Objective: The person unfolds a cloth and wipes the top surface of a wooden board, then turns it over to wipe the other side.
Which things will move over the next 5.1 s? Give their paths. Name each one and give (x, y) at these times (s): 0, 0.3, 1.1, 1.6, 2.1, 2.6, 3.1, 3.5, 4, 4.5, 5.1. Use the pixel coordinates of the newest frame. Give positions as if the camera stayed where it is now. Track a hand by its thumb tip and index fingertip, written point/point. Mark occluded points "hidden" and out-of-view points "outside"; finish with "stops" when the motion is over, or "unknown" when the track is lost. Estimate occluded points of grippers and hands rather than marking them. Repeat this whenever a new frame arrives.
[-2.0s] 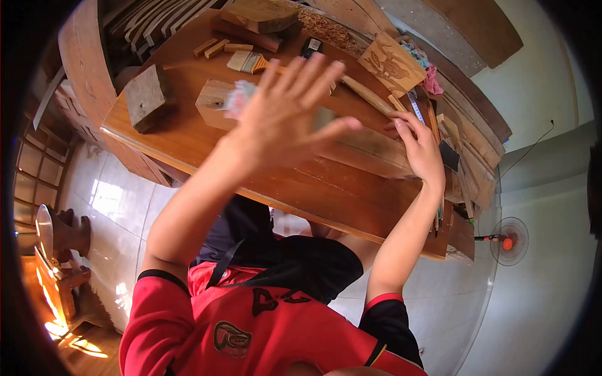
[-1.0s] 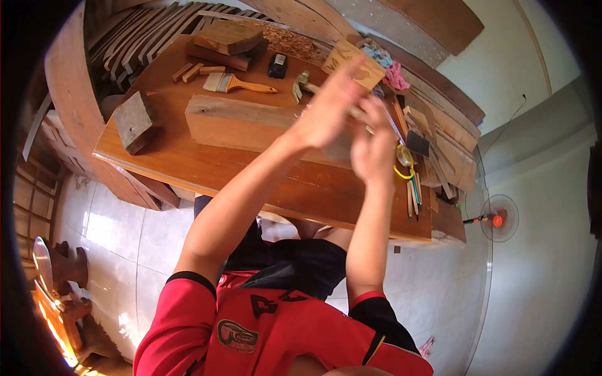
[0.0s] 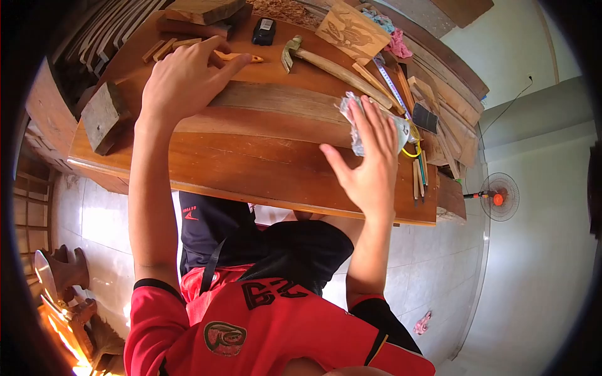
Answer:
pale blue cloth with pink bear print: (372, 126) (366, 130) (260, 68) (285, 62) (253, 71) (233, 65) (233, 67) (256, 49) (243, 70) (230, 80) (262, 80)
left hand: (246, 58)/(222, 50) (249, 61)/(225, 55) (236, 50)/(232, 56) (242, 49)/(235, 58) (247, 83)/(248, 40) (230, 43)/(230, 36) (223, 54)/(223, 41) (200, 47)/(216, 44) (190, 44)/(222, 34) (204, 28)/(224, 39) (225, 35)/(236, 40)
right hand: (325, 145)/(353, 100) (369, 135)/(390, 96) (314, 31)/(313, 43) (388, 41)/(368, 17) (271, 1)/(264, 5) (278, 39)/(268, 37) (286, 31)/(276, 37) (332, 60)/(319, 62) (332, 63)/(307, 33) (282, 63)/(285, 49) (298, 30)/(292, 19)

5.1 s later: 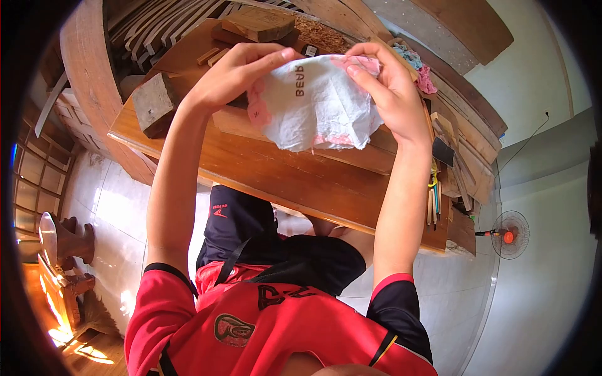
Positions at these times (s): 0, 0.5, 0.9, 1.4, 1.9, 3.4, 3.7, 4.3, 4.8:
pale blue cloth with pink bear print: (315, 102) (297, 101) (293, 96) (296, 102) (299, 104) (298, 84) (290, 87) (346, 112) (335, 136)
left hand: (292, 60)/(295, 64) (295, 78)/(294, 85) (289, 74)/(294, 50) (288, 75)/(302, 32) (288, 67)/(298, 56) (281, 43)/(280, 48) (280, 45)/(279, 45) (293, 61)/(292, 59) (294, 62)/(295, 61)
right hand: (349, 67)/(344, 57) (338, 57)/(338, 46) (325, 88)/(337, 68) (307, 91)/(322, 70) (312, 93)/(317, 83) (340, 75)/(331, 74) (306, 102)/(313, 104) (339, 138)/(343, 120) (291, 182)/(335, 108)

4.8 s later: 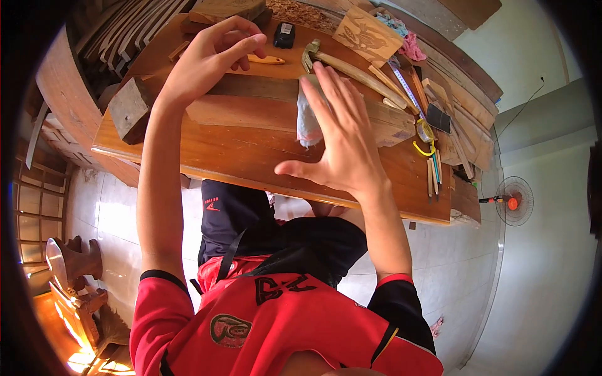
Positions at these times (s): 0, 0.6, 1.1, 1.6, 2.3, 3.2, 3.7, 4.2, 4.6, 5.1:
pale blue cloth with pink bear print: (314, 111) (379, 126) (365, 117) (348, 104) (368, 115) (372, 119) (294, 106) (369, 116) (396, 125) (361, 113)
left hand: (260, 40)/(263, 38) (286, 77)/(257, 68) (280, 64)/(260, 53) (282, 55)/(264, 49) (289, 63)/(258, 58) (276, 71)/(259, 58) (267, 79)/(277, 62) (290, 68)/(261, 69) (293, 74)/(259, 74) (293, 72)/(262, 69)
right hand: (272, 167)/(311, 81) (343, 133)/(384, 98) (329, 125)/(365, 92) (297, 115)/(339, 78) (356, 121)/(360, 92) (359, 124)/(372, 98) (284, 109)/(293, 82) (355, 123)/(369, 93) (382, 131)/(392, 100) (347, 120)/(356, 87)

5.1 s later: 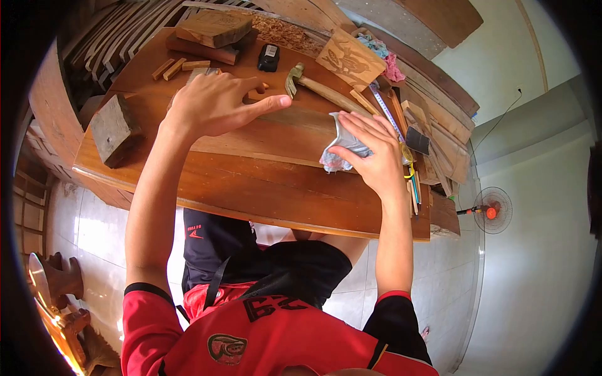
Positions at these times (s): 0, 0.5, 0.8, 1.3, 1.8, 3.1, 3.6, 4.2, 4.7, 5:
pale blue cloth with pink bear print: (345, 144) (334, 141) (334, 142) (312, 139) (311, 141) (348, 148) (330, 141) (330, 142) (291, 139) (297, 143)
left hand: (280, 103)/(248, 96) (285, 105)/(251, 94) (282, 105)/(239, 101) (283, 110)/(244, 100) (276, 113)/(243, 100) (283, 119)/(246, 107) (274, 120)/(249, 99) (272, 120)/(246, 102) (274, 125)/(249, 100) (275, 128)/(248, 108)
right hand: (332, 150)/(341, 118) (320, 147)/(329, 114) (321, 147)/(329, 114) (300, 146)/(306, 112) (300, 149)/(305, 114) (336, 154)/(343, 121) (319, 148)/(327, 115) (319, 148)/(326, 116) (280, 146)/(286, 118) (287, 151)/(289, 116)

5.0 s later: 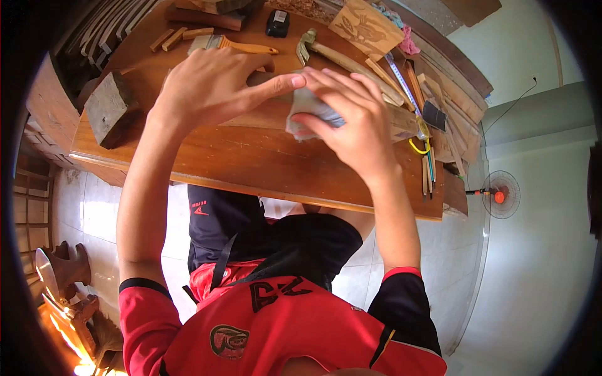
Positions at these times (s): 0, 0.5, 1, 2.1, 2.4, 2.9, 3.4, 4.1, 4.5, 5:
pale blue cloth with pink bear print: (313, 111) (391, 126) (348, 113) (398, 126) (378, 120) (315, 109) (301, 100) (283, 91) (166, 88) (203, 87)
left hand: (288, 94)/(257, 73) (294, 100)/(257, 66) (290, 101)/(259, 60) (294, 97)/(255, 66) (293, 98)/(259, 62) (289, 92)/(261, 65) (281, 113)/(272, 45) (357, 142)/(353, 70) (250, 132)/(229, 61) (336, 142)/(312, 56)
right hand: (301, 119)/(304, 80) (378, 132)/(386, 100) (337, 118)/(341, 82) (385, 132)/(394, 100) (364, 127)/(371, 92) (302, 115)/(306, 80) (316, 138)/(334, 58) (346, 132)/(370, 104) (345, 134)/(367, 99) (345, 133)/(361, 99)

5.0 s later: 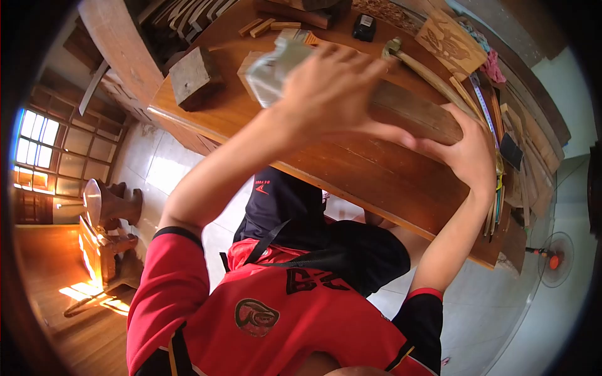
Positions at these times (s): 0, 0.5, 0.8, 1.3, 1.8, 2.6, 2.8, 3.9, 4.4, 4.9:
pale blue cloth with pink bear print: (280, 71) (333, 87) (319, 84) (322, 38) (284, 81) (342, 88) (358, 94) (369, 129) (384, 153) (373, 160)
left hand: (402, 149)/(388, 59) (377, 80)/(358, 19) (308, 71)/(275, 57) (260, 12)/(267, 12) (269, 20)/(332, 23) (334, 50)/(368, 48) (352, 40)/(379, 44) (368, 107)/(365, 105) (372, 152)/(379, 136) (355, 137)/(375, 132)
right hand: (415, 144)/(437, 113) (416, 143)/(438, 110) (415, 143)/(439, 110) (415, 147)/(439, 114) (414, 148)/(442, 114) (407, 127)/(437, 97) (384, 107)/(408, 89) (402, 118)/(400, 93) (417, 142)/(412, 121) (380, 194)/(377, 192)

